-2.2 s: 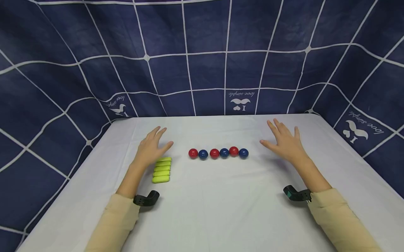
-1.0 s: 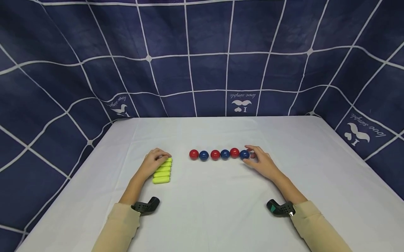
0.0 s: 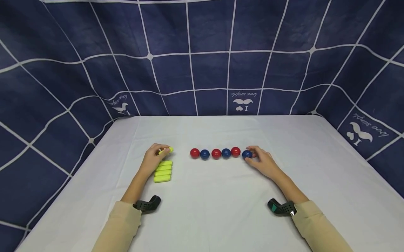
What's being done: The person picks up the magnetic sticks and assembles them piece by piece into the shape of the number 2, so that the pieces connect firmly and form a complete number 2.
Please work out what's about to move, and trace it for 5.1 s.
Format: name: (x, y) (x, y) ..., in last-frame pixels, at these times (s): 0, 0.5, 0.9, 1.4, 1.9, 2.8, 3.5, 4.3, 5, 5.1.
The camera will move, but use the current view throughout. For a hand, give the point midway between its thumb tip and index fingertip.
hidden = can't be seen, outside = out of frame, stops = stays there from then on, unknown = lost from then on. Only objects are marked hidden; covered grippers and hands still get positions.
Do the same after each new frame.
blue magnetic ball: (247, 155) (247, 155) (247, 155) (247, 156) (238, 163) (236, 164) stops
yellow-green magnetic stick: (166, 150) (190, 149) (221, 161) (222, 164) stops
left hand: (166, 149) (190, 147) (222, 159) (223, 164) (223, 163) (223, 164) (223, 165) (200, 150) (193, 152) (194, 151)
right hand: (245, 154) (245, 155) (245, 154) (244, 155) (235, 162) (233, 164) stops

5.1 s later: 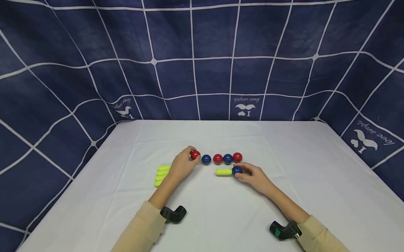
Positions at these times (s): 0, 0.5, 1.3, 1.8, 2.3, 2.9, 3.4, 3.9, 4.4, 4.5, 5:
red magnetic ball: (196, 155) (206, 163) (212, 171) (211, 171) stops
yellow-green magnetic stick: (164, 168) (164, 168) (164, 168) (164, 168) (164, 168) (164, 168) (167, 167) (170, 166) (183, 153) (187, 154) (223, 180)
left hand: (196, 155) (205, 161) (210, 172) (209, 171) (203, 167) (170, 162) (166, 167) (169, 167) (182, 151) (188, 151) (221, 178)

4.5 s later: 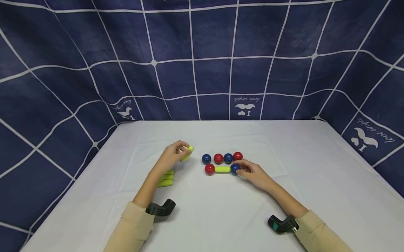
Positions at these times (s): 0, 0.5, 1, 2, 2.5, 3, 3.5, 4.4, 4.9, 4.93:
yellow-green magnetic stick: (187, 153) (223, 179) (233, 181) stops
blue magnetic ball: (206, 159) (206, 159) (206, 159) (206, 159) (206, 159) (206, 158) (204, 156) (228, 187) (234, 194) (234, 194)
left hand: (188, 151) (222, 177) (231, 180) (227, 170) (206, 153) (207, 156) (205, 154) (229, 187) (233, 198) (233, 197)

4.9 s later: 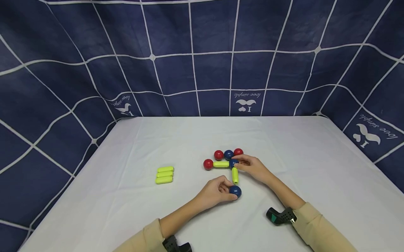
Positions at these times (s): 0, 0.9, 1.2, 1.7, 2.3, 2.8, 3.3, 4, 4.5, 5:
yellow-green magnetic stick: (165, 169) (165, 169) (165, 169) (165, 169) (165, 169) (166, 169) (168, 166) (198, 168) (219, 188) (222, 190)
left hand: (233, 195) (235, 192) (234, 192) (217, 175) (171, 154) (164, 169) (166, 166) (198, 170) (217, 190) (221, 194)

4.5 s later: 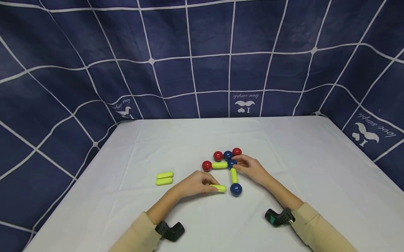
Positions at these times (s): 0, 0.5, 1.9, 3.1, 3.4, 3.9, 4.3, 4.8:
yellow-green magnetic stick: (234, 176) (234, 176) (234, 176) (234, 176) (234, 176) (234, 176) (232, 171) (230, 166)
blue magnetic ball: (236, 189) (236, 189) (236, 189) (236, 188) (236, 188) (236, 187) (235, 185) (233, 180)
red magnetic ball: (218, 156) (218, 156) (218, 156) (219, 155) (218, 155) (211, 149) (204, 165) (205, 176)
left hand: (217, 190) (220, 194) (223, 193) (217, 159) (219, 155) (210, 148) (205, 167) (204, 178)
right hand: (231, 164) (231, 164) (235, 168) (230, 192) (229, 192) (229, 191) (229, 189) (227, 184)

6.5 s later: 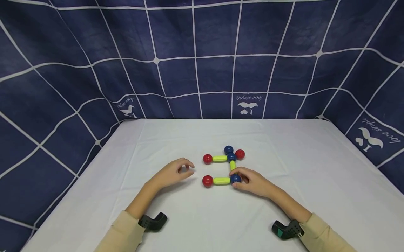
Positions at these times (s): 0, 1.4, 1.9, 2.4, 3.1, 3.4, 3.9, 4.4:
yellow-green magnetic stick: hidden (183, 170) (196, 189) (203, 193) (208, 193) stops
left hand: (191, 172) (183, 168) (196, 185) (202, 185) (207, 184) (207, 180) (211, 182) (211, 182)
right hand: (229, 182) (228, 180) (228, 181) (229, 181) (228, 180) (229, 180) (231, 164) (238, 157)

